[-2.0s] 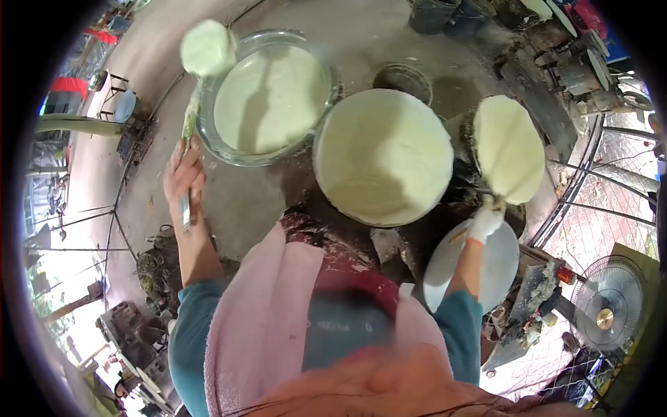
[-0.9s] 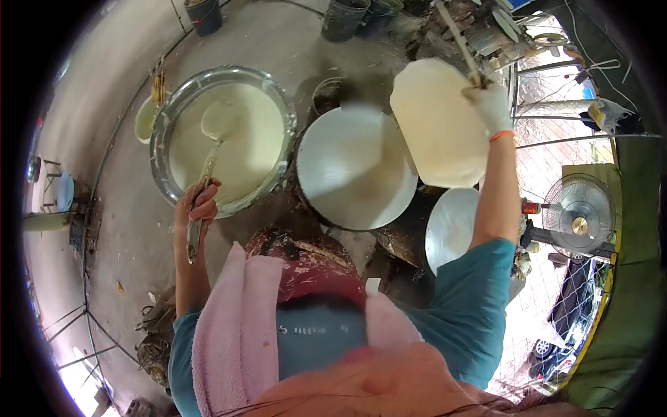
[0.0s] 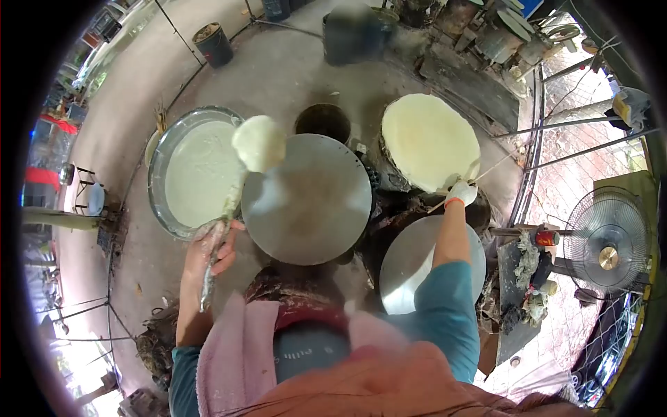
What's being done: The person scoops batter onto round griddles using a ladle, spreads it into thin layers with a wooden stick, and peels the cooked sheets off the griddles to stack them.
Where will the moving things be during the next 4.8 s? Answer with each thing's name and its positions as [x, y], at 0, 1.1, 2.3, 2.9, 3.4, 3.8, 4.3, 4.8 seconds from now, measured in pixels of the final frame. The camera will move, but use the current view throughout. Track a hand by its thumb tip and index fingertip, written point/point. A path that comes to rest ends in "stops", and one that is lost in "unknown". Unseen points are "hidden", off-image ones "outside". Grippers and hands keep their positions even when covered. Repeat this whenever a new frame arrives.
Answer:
long metal ladle: [235, 195] [256, 150] [200, 211] [196, 229] [230, 201] [241, 258] [158, 222] [163, 235]
flat wooden stick: [477, 179] [337, 220] [313, 216] [341, 200] [311, 195] [312, 256] [262, 217] [296, 231]
left hand: [220, 222]/[238, 229] [244, 184]/[242, 167] [205, 234]/[202, 240] [201, 248]/[201, 254] [223, 218]/[220, 219] [227, 277]/[223, 276] [161, 243]/[162, 247] [169, 255]/[168, 258]
right hand: [463, 179]/[465, 177] [313, 261]/[316, 257] [323, 241]/[322, 234] [349, 214]/[345, 206] [342, 223]/[339, 216] [327, 285]/[327, 272] [250, 243]/[255, 246] [290, 270]/[298, 274]

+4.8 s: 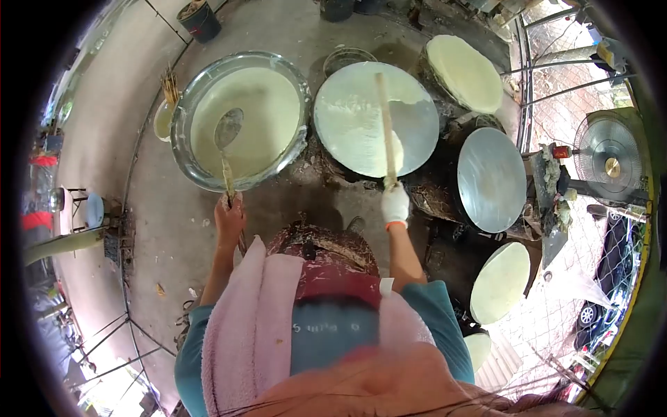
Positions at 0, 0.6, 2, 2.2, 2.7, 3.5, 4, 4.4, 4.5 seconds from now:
long metal ladle: [227, 172] [279, 177] [344, 132] [373, 98] [357, 124] [448, 167] [523, 234] [538, 227] [541, 225]
flat wooden stick: [388, 141] [400, 164] [429, 144] [415, 164] [386, 170] [491, 301] [502, 330] [523, 335] [532, 336]
round pale cooked sheet: [499, 283] [499, 283] [499, 283] [499, 283] [499, 283] [499, 283] [499, 284] [515, 287] [520, 290]
left hand: [237, 195]/[237, 199] [292, 199]/[290, 210] [350, 148]/[348, 158] [375, 114]/[372, 121] [365, 132]/[363, 134] [435, 162]/[443, 176] [517, 230]/[519, 243] [533, 223]/[533, 234] [538, 222]/[536, 231]
right hand: [389, 180]/[392, 186] [416, 187]/[416, 187] [440, 180]/[437, 173] [428, 196]/[426, 188] [379, 193]/[377, 192] [481, 303]/[486, 302] [491, 318]/[492, 323] [518, 319]/[517, 322] [528, 320]/[527, 324]

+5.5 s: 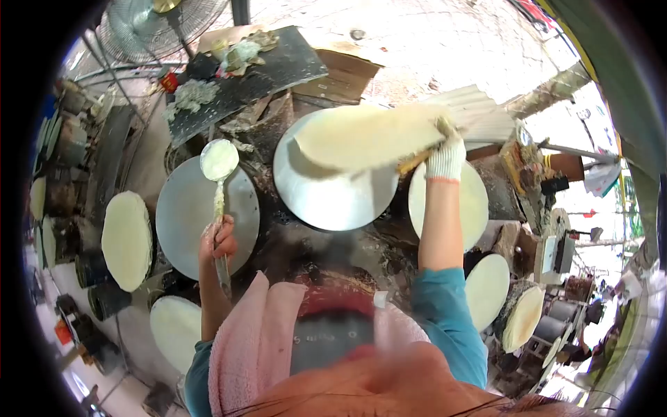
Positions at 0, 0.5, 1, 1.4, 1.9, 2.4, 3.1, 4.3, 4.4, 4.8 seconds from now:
long metal ladle: [219, 203] [350, 223] [439, 290] [435, 317] [326, 413] outside [258, 402] outside outside [192, 275]
flat wooden stick: [438, 149] [574, 310] [536, 299] [529, 284] [484, 217] [280, 368] [283, 395] [278, 347] [283, 325] [276, 214]
round pale cooked sheet: [370, 138] [535, 315] [543, 329] [535, 326] [535, 326] hidden hidden hidden hidden hidden
left hand: [214, 218]/[228, 221] [340, 232]/[353, 233] [429, 300]/[439, 298] [423, 329]/[436, 327] outside outside [260, 403]/[267, 404] outside outside [192, 278]/[205, 275]
right hand: [443, 119]/[440, 116] [561, 317]/[563, 312] [534, 323]/[537, 318] [516, 311]/[522, 304] [488, 228]/[485, 228] [321, 385]/[315, 374] [310, 402]/[304, 394] [320, 363]/[317, 356] [323, 347]/[322, 342] [314, 249]/[311, 234]

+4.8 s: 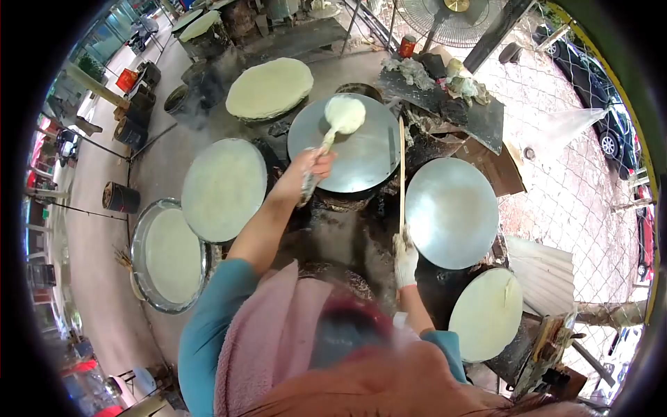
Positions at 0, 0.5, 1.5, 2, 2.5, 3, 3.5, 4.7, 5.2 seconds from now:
long metal ladle: [326, 144] [335, 120] [258, 137] [263, 157] [261, 170] [283, 140] [299, 191] [254, 188] [269, 179]
flat wooden stick: [402, 190] [382, 158] [376, 126] [358, 141] [373, 131] [373, 129] [367, 155] [337, 186] [374, 153]
left hand: [324, 145]/[333, 155] [340, 132]/[334, 133] [264, 152]/[263, 156] [270, 172]/[268, 177] [268, 184]/[266, 192] [281, 156]/[276, 159] [289, 205]/[287, 204] [262, 215]/[262, 213] [277, 203]/[279, 205]
right hand: [398, 237]/[404, 227] [376, 181]/[378, 180] [382, 153]/[382, 153] [366, 151]/[363, 151] [385, 137]/[382, 136] [389, 136]/[386, 134] [377, 186]/[369, 190] [354, 209]/[361, 211] [388, 193]/[400, 183]

